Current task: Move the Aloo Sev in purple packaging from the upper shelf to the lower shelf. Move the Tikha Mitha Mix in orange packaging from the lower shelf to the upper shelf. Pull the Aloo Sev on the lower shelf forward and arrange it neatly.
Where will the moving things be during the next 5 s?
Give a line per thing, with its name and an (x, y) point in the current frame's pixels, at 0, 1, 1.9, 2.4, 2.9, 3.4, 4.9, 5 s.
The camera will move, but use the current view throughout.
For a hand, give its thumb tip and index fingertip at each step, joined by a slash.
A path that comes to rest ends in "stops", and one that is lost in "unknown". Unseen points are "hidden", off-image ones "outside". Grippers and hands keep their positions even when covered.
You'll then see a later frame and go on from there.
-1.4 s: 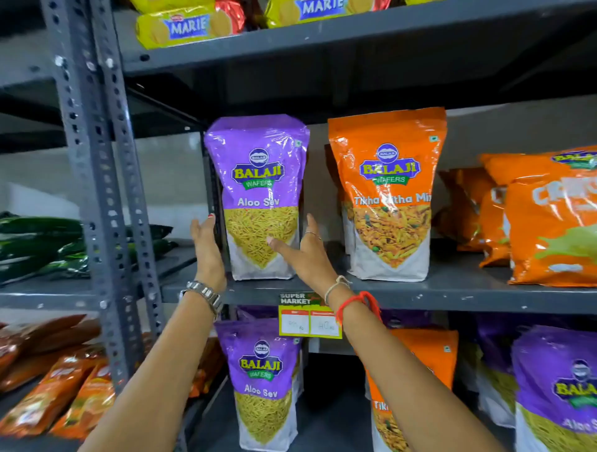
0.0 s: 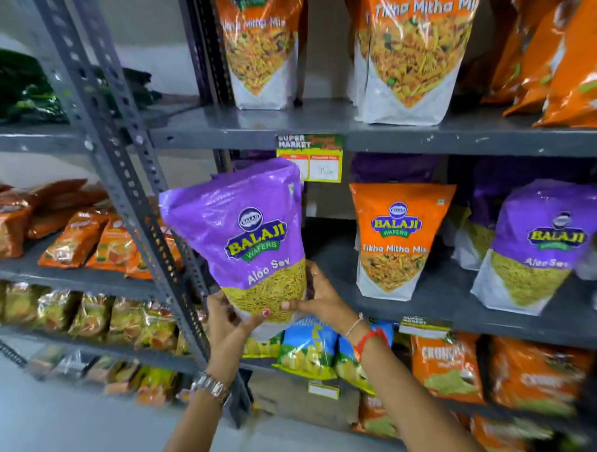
purple Aloo Sev pouch: (252, 250) (307, 232) (307, 232) (307, 232) (307, 232) (307, 232) (308, 235) (312, 235)
orange Tikha Mitha Mix pouch: (396, 240) (396, 240) (388, 246) (349, 158) outside (253, 17) (255, 112) (255, 112)
left hand: (270, 315)/(241, 291) (323, 273)/(288, 259) (372, 277)/(361, 258) (330, 203)/(316, 186) (245, 0)/(234, 4) (237, 29)/(226, 40) (291, 255)/(279, 256) (293, 255)/(280, 256)
right hand: (283, 310)/(293, 268) (363, 273)/(367, 256) (385, 288)/(409, 273) (348, 241)/(384, 205) (258, 36)/(303, 45) (252, 63)/(280, 59) (329, 242)/(329, 242) (330, 244)/(332, 242)

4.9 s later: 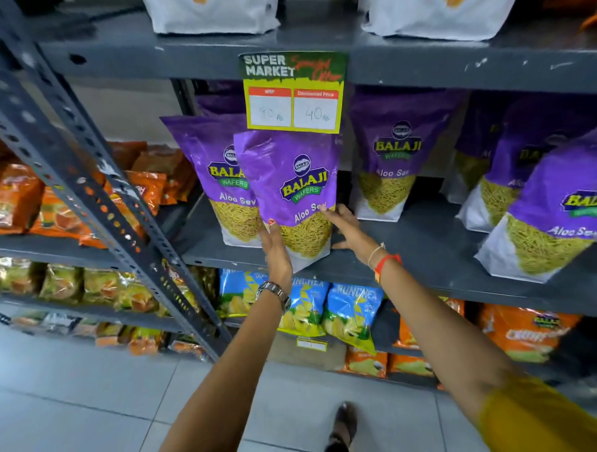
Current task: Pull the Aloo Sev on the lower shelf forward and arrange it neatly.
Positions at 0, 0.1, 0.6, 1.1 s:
purple Aloo Sev pouch: (295, 196) (300, 196) (378, 185) (391, 189)
left hand: (274, 222)/(260, 221) (277, 222)/(261, 221) (346, 199)/(351, 205) (356, 201)/(364, 206)
right hand: (320, 206)/(320, 204) (321, 207)/(323, 203) (385, 203)/(384, 207) (402, 211)/(400, 215)

